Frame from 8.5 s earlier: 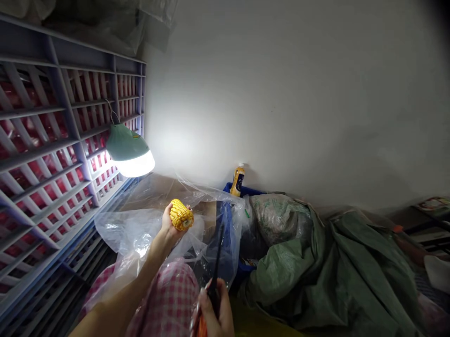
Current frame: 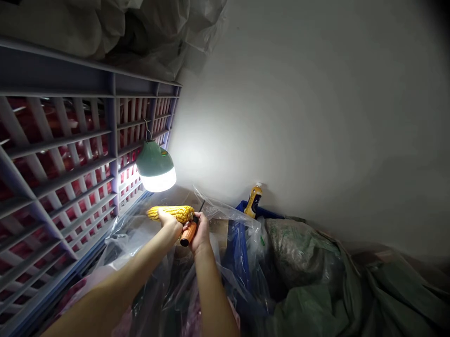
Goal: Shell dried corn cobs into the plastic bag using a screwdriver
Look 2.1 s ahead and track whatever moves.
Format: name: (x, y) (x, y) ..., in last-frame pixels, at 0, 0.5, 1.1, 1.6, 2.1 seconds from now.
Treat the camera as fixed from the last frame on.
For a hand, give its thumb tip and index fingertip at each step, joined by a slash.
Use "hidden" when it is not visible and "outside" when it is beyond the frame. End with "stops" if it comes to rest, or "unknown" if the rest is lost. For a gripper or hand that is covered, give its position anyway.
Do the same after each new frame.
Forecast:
left hand: (176, 206)/(184, 203) (164, 203)/(172, 204) (165, 206)/(175, 210) stops
right hand: (195, 213)/(193, 217) (197, 217)/(192, 217) (185, 226)/(185, 220) (183, 225)/(185, 221) (186, 223)/(188, 219)

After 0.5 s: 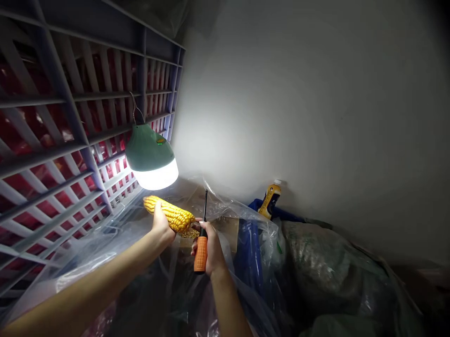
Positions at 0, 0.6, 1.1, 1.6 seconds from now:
orange-handled screwdriver: (203, 236) (198, 234) (197, 235) (193, 234)
left hand: (163, 201)/(173, 203) (165, 204)/(177, 208) stops
right hand: (202, 223)/(196, 220) (186, 233)/(188, 224) (183, 232)/(187, 225) (188, 229)/(191, 222)

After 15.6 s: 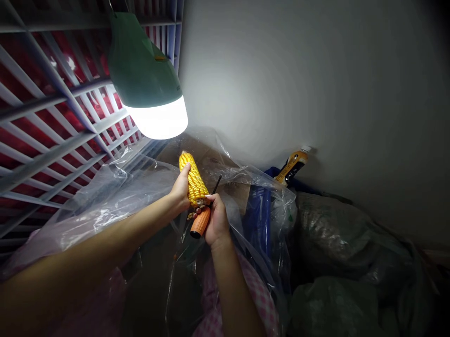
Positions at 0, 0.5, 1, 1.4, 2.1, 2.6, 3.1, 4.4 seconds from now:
orange-handled screwdriver: (205, 212) (209, 211) (207, 213) (211, 210) (207, 211) (209, 205) (221, 205) (218, 209)
right hand: (208, 196)/(204, 197) (210, 188)/(206, 191) (202, 193)/(205, 193) (206, 186)/(205, 190) (198, 191)/(204, 193) (198, 191)/(202, 190) (209, 192)/(214, 203) (209, 207)/(211, 207)

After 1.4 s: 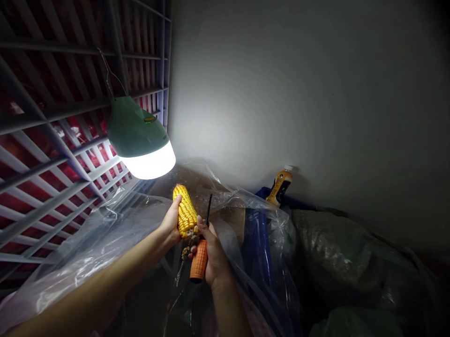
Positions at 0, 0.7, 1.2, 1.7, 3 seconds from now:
orange-handled screwdriver: (203, 243) (200, 245) (201, 239) (213, 237) (210, 242)
right hand: (196, 219)/(197, 223) (189, 225)/(196, 226) (188, 225)/(194, 222) (200, 225)/(206, 236) (200, 241)/(203, 240)

